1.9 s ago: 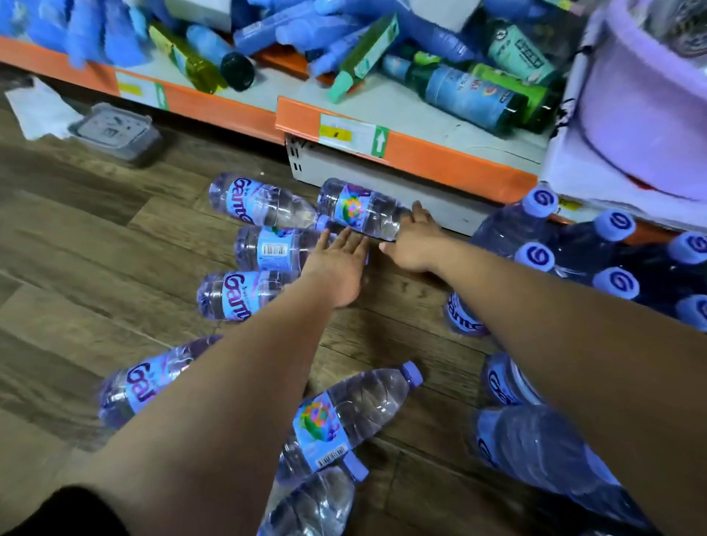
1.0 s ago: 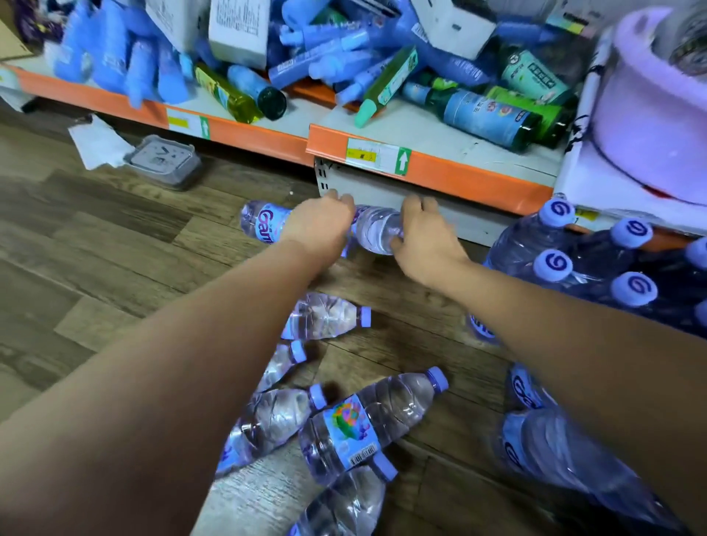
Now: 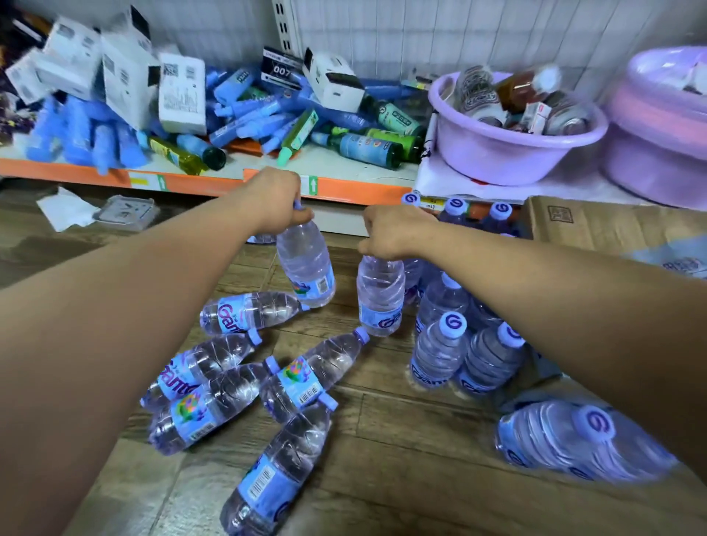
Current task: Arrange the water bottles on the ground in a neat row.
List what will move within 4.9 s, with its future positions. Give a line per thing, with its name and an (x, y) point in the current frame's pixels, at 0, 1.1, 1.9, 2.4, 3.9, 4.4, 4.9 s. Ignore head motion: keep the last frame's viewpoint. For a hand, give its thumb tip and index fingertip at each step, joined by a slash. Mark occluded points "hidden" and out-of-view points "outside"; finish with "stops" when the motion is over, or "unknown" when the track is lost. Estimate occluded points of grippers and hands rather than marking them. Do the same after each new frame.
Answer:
clear water bottle with blue cap: (380, 291) (396, 304) (402, 289) (401, 289) (387, 298) stops
clear water bottle with blue cap: (306, 260) (356, 284) (395, 341) stops
clear water bottle with blue cap: (262, 238) (262, 238) (262, 238) (262, 238) (262, 238) (262, 238) (249, 231)
left hand: (312, 211)/(293, 211) (367, 264)/(367, 247) (416, 303)/(396, 317) (412, 305)/(387, 323) (312, 307)/(301, 263) (303, 314)/(310, 277) (304, 313)/(306, 284)
right hand: (360, 242)/(370, 233) (394, 290)/(406, 281) (405, 268)/(417, 271) (403, 265)/(409, 265) (315, 262)/(317, 243) (280, 244)/(291, 217) (276, 246)/(290, 243)

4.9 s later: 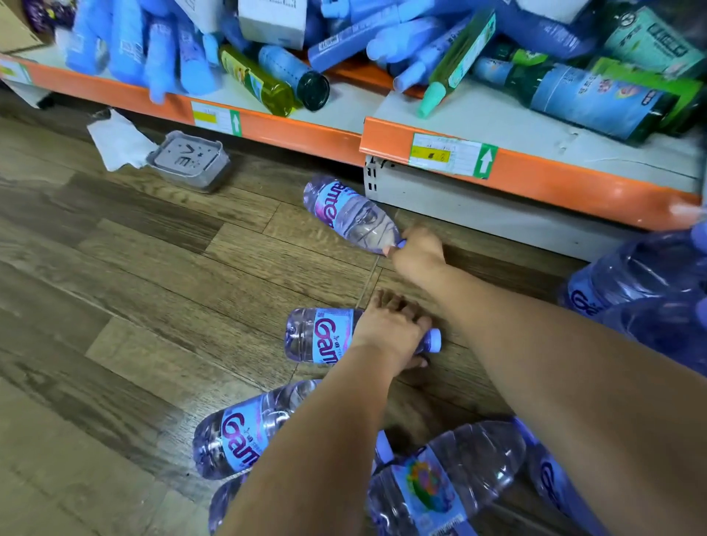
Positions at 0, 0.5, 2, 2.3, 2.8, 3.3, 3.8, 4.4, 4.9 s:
clear water bottle with blue cap: (353, 216) (456, 252) (604, 233) (610, 238) (589, 229) stops
clear water bottle with blue cap: (351, 336) (339, 328) (638, 347) (635, 348) (604, 318) stops
clear water bottle with blue cap: (260, 425) (260, 425) (260, 425) (260, 425) (260, 425) (322, 424) (288, 430) (445, 407) (567, 515)
clear water bottle with blue cap: (447, 477) (447, 477) (447, 477) (447, 477) (447, 477) (445, 486) (438, 496) (579, 441) (626, 465)
left hand: (424, 357)/(426, 306) (421, 322)/(406, 285) (635, 303)/(631, 271) (615, 312)/(614, 244) (385, 375)/(376, 325) (347, 410)/(359, 375) (333, 382)/(330, 360) (434, 330)/(419, 311) (522, 394)/(525, 363)
right hand: (389, 243)/(406, 238) (486, 220)/(474, 204) (626, 219)/(605, 180) (659, 229)/(646, 177) (460, 346)/(458, 293) (516, 456)/(518, 445) (487, 437)/(466, 414) (524, 329)/(532, 332) (568, 356)/(583, 336)

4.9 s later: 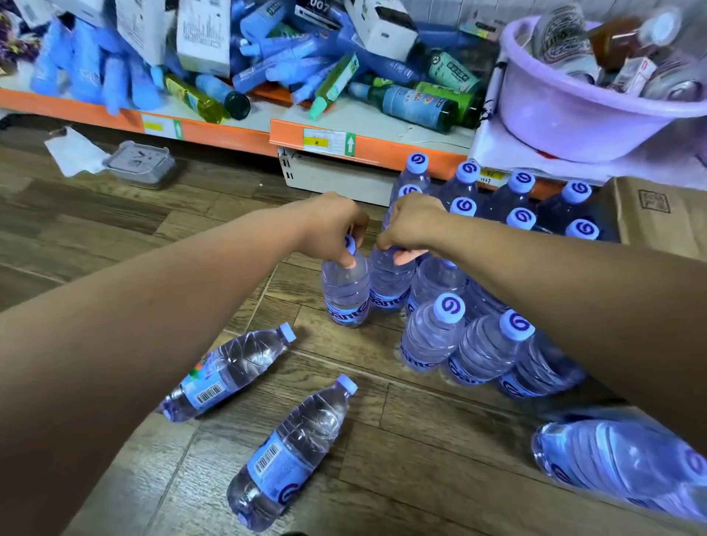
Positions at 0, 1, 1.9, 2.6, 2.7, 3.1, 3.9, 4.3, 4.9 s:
clear water bottle with blue cap: (346, 285) (384, 318) (380, 318) (383, 311) stops
clear water bottle with blue cap: (224, 372) (224, 372) (224, 372) (242, 369) (244, 369) (250, 368) (245, 265) (292, 214) (342, 213)
clear water bottle with blue cap: (390, 274) (398, 241) (397, 248) (387, 257) stops
clear water bottle with blue cap: (291, 453) (291, 453) (291, 453) (291, 453) (291, 453) (298, 463) (284, 290) (357, 209) (371, 195)
left hand: (353, 262)/(356, 245) (410, 302)/(400, 276) (404, 304)/(391, 275) (286, 342)/(293, 322) (285, 348)/(294, 327) (289, 350)/(291, 335) (258, 227)/(254, 202) (298, 190)/(296, 167) (345, 188)/(342, 168)
right hand: (382, 242)/(390, 230) (409, 242)/(397, 230) (376, 224)/(375, 226) (307, 362)/(308, 341) (307, 370)/(310, 348) (338, 415)/(332, 395) (277, 245)/(278, 240) (350, 194)/(355, 178) (367, 162)/(368, 137)

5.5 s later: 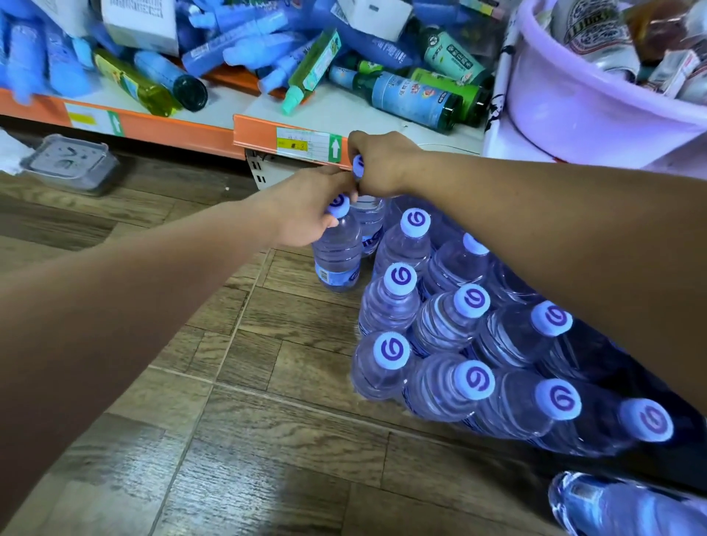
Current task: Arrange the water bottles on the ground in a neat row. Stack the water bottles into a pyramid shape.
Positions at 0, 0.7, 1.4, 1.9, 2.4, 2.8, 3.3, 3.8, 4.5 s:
clear water bottle with blue cap: (337, 246) (345, 252) (372, 250) stops
clear water bottle with blue cap: (369, 216) (370, 209) (368, 185) stops
clear water bottle with blue cap: (521, 406) (521, 406) (521, 406) (521, 406) (521, 406) (536, 435) outside hidden outside
clear water bottle with blue cap: (605, 424) (605, 424) (605, 424) (605, 424) (605, 424) (614, 456) outside hidden outside
left hand: (333, 218)/(350, 196) (346, 221)/(358, 200) (384, 238)/(386, 177) (563, 433)/(549, 337) (547, 423)/(548, 358) (544, 406)/(539, 365) outside unknown
right hand: (354, 181)/(355, 153) (353, 178)/(357, 153) (438, 218)/(442, 169) (632, 377)/(610, 297) (644, 435)/(634, 387) (667, 429)/(630, 397) unknown

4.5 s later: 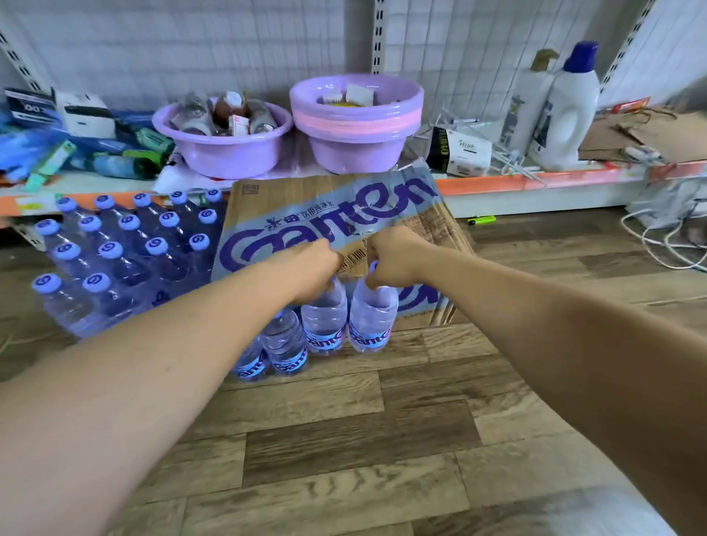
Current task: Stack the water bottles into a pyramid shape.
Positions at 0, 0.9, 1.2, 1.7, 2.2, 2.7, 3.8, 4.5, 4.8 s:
clear water bottle with blue cap: (116, 301) (116, 301) (116, 301) (116, 301) (119, 335) (72, 331) (465, 270) (466, 287) (453, 306)
clear water bottle with blue cap: (70, 306) (70, 306) (70, 306) (78, 314) (70, 331) (14, 340) (402, 261) (418, 292) (409, 318)
clear water bottle with blue cap: (324, 314) (326, 335) stops
clear water bottle with blue cap: (373, 309) (366, 329) stops
left hand: (328, 277)/(326, 270) (337, 303)/(321, 289) (215, 238)/(216, 243) (48, 300)/(55, 274) (53, 325)/(48, 308) outside (438, 202)/(419, 190) (435, 255)/(424, 249) (422, 291)/(410, 276)
right hand: (367, 279)/(375, 264) (341, 278)/(360, 274) (278, 237)/(288, 234) (94, 292)/(91, 264) (97, 313)/(88, 313) (3, 273)/(13, 260) (455, 217)/(453, 206) (472, 254)/(466, 248) (458, 279)/(451, 269)

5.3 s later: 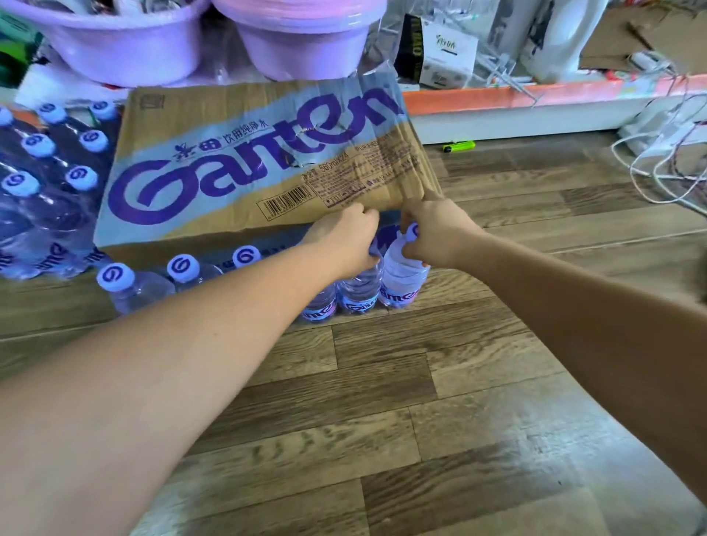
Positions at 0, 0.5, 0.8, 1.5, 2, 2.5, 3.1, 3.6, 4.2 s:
clear water bottle with blue cap: (404, 271) (380, 273) stops
clear water bottle with blue cap: (360, 283) (340, 268) stops
clear water bottle with blue cap: (46, 211) (46, 211) (46, 211) (46, 211) (46, 211) (56, 220) outside outside (80, 415)
clear water bottle with blue cap: (97, 204) (97, 204) (97, 204) (97, 204) (100, 220) (99, 216) (35, 262) outside (141, 393)
left hand: (379, 251)/(365, 223) (235, 160)/(221, 155) outside outside outside (47, 203)/(49, 182) outside outside (80, 387)/(78, 355)
right hand: (408, 245)/(403, 224) (282, 166)/(287, 157) (109, 163)/(111, 146) (84, 205)/(88, 183) (84, 207)/(86, 178) (79, 199)/(85, 174) (6, 219)/(7, 215) outside (122, 360)/(127, 341)

